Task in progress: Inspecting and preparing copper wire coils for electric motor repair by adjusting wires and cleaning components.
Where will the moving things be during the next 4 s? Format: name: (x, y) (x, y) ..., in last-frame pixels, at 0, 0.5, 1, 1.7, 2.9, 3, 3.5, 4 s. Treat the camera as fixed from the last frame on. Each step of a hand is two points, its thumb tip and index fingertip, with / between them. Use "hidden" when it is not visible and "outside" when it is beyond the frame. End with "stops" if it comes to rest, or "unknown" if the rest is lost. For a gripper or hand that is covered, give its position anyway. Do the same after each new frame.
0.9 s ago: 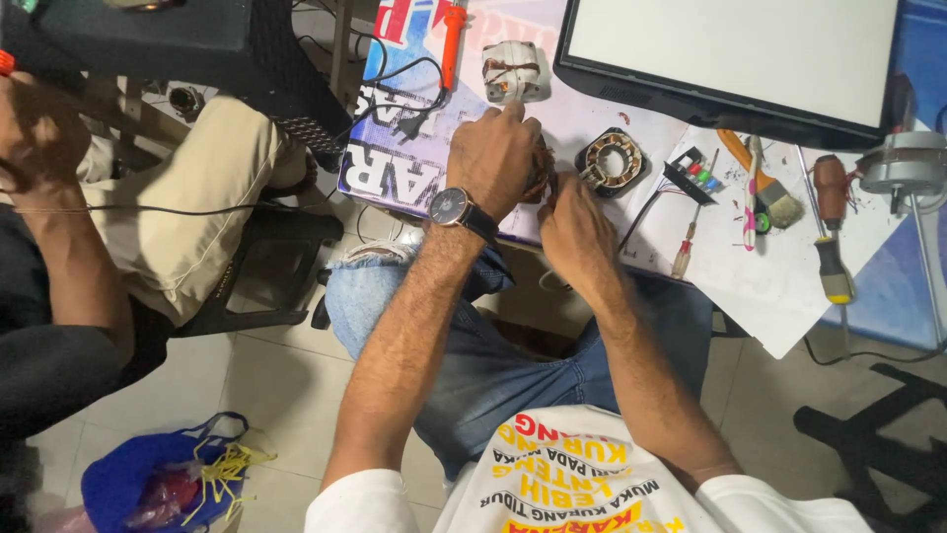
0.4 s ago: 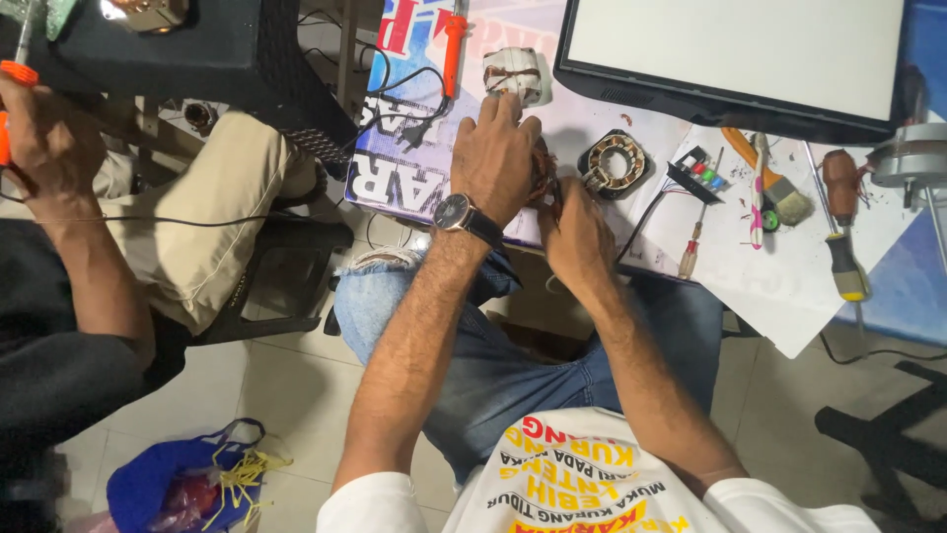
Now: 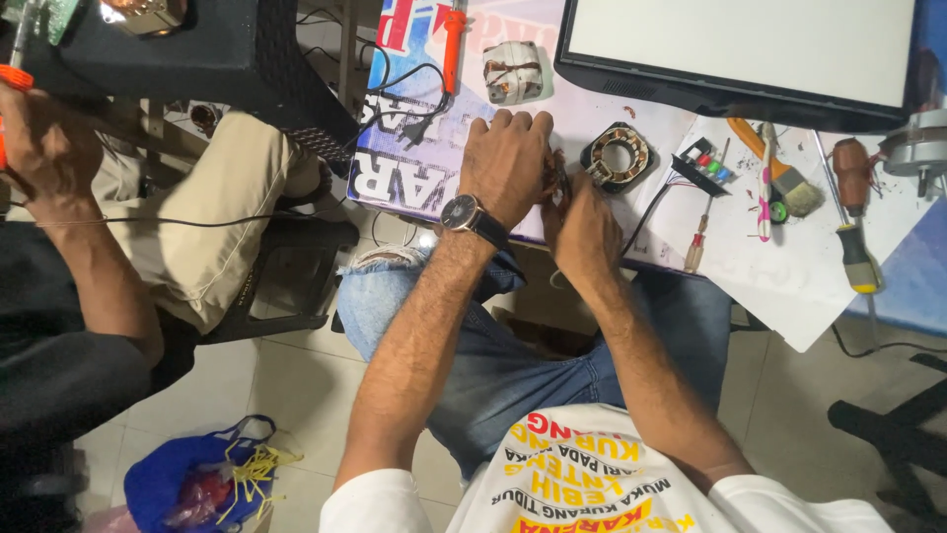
red-handled cutting pliers: (562, 190) (565, 194) (568, 198) (575, 198) (572, 188) (574, 187) (581, 188) (577, 217)
left hand: (540, 162)/(537, 138) (541, 163)/(537, 144) (531, 151)/(539, 144) (532, 149)/(540, 150) (535, 153)/(543, 152) (534, 153)/(543, 151) (532, 150)/(543, 148) (530, 145)/(538, 139)
right hand: (548, 204)/(562, 199) (548, 199)/(564, 205) (553, 207)/(563, 210) (562, 225)/(571, 220) (572, 204)/(575, 212) (571, 203)/(573, 212) (568, 195)/(567, 215) (570, 205)/(566, 226)

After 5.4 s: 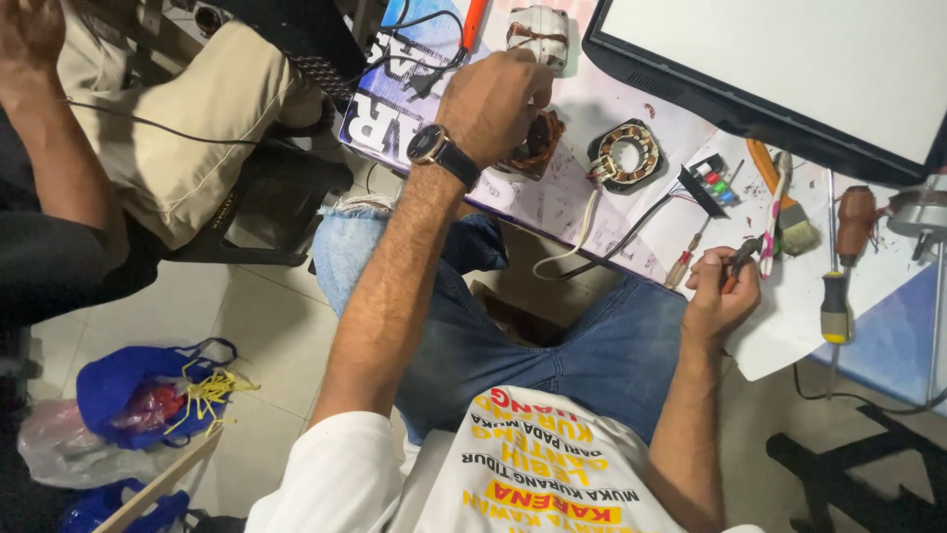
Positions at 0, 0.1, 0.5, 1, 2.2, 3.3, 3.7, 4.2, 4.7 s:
left hand: (528, 100)/(536, 98) (522, 102)/(538, 92) (532, 85)/(533, 95) (530, 118)/(537, 97) (541, 144)/(527, 127) (517, 95)/(527, 83) (528, 91)/(529, 95) (525, 102)/(531, 92) (526, 90)/(526, 96)

